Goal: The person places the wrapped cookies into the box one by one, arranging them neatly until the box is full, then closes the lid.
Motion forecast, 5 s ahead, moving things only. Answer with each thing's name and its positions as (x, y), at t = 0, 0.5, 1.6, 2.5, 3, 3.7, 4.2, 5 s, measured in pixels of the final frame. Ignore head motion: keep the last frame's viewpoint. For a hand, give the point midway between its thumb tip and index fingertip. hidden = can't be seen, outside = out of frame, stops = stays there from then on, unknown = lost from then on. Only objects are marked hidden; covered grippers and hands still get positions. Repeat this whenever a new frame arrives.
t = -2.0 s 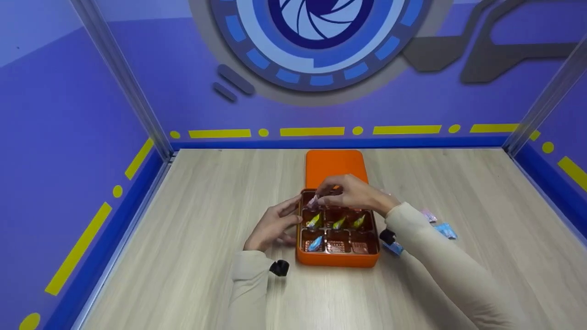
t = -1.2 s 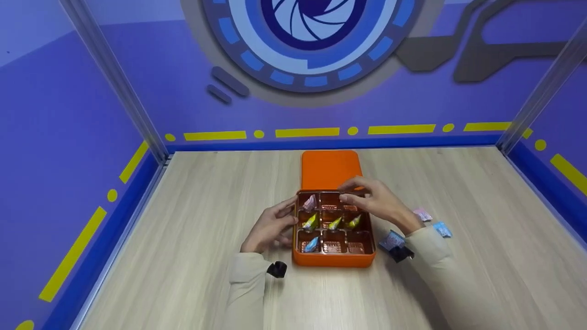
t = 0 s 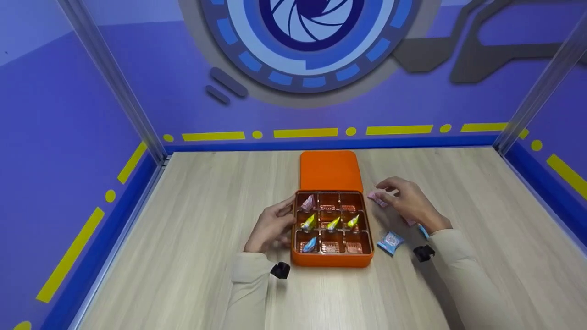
pink wrapped cookie: (378, 198) (378, 197) (380, 195) (370, 183) (356, 186) (338, 191) (332, 196) (330, 198)
right hand: (379, 194) (383, 200) (380, 199) (370, 188) (358, 191) (341, 195) (334, 199) (332, 201)

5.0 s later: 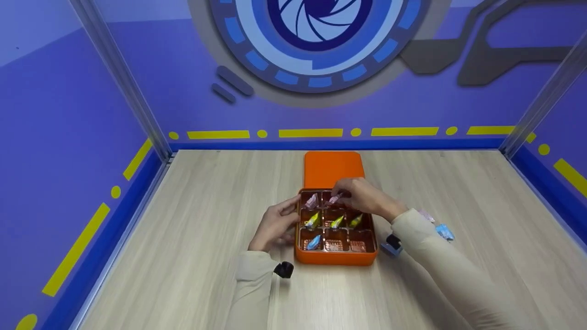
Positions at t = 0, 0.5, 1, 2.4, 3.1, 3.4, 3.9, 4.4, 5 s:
right hand: (337, 201) (337, 201) (341, 201) (376, 206) (401, 206) (406, 209) (413, 212) (411, 219) (415, 215)

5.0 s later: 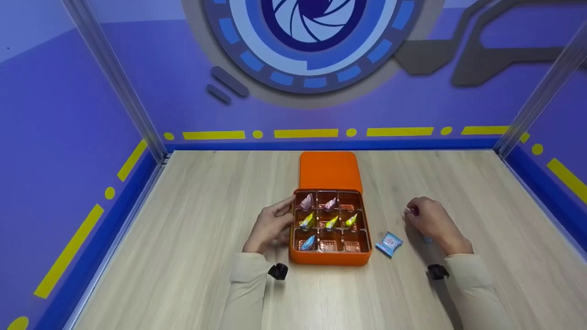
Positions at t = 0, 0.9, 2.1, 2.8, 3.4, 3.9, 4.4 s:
pink wrapped cookie: (409, 211) (399, 204) (388, 198) (369, 194) (357, 196) (352, 197) (351, 199)
right hand: (410, 214) (405, 207) (392, 203) (375, 198) (363, 198) (357, 199) (354, 200)

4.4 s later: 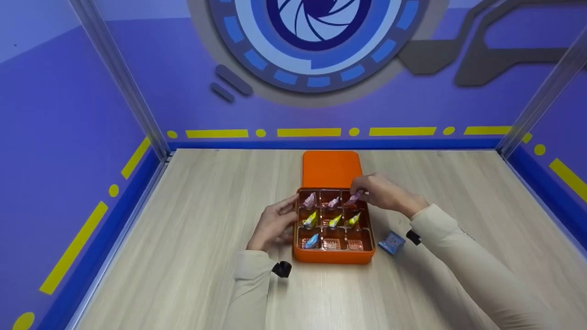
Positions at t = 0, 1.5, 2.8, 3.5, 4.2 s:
right hand: (357, 199) (356, 202) (369, 208) (385, 228) (389, 242)

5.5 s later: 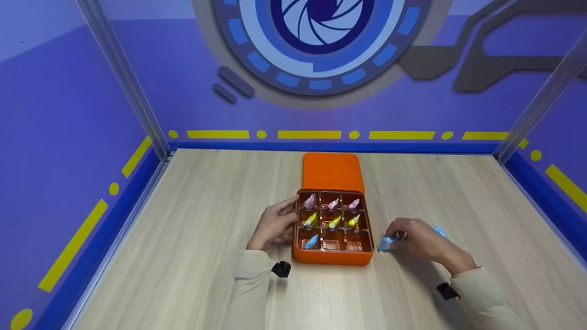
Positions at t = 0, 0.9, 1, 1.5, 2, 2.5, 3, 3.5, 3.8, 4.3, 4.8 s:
blue wrapped cookie: (388, 243) (392, 227) (392, 226) (386, 220) (374, 219) (360, 223) (349, 228) (340, 232) (336, 234) stops
right hand: (392, 245) (393, 233) (393, 231) (388, 226) (377, 225) (364, 228) (353, 232) (344, 235) (339, 237) stops

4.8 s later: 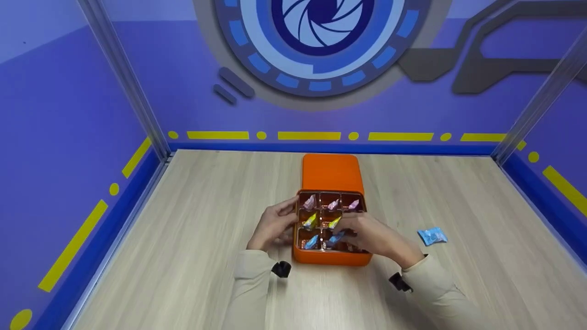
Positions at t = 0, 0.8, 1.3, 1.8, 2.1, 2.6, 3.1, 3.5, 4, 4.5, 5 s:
right hand: (339, 241) (344, 240) (357, 235) (373, 234) (383, 234) (400, 234) (412, 238) (420, 241) (425, 244) (428, 240) (431, 244)

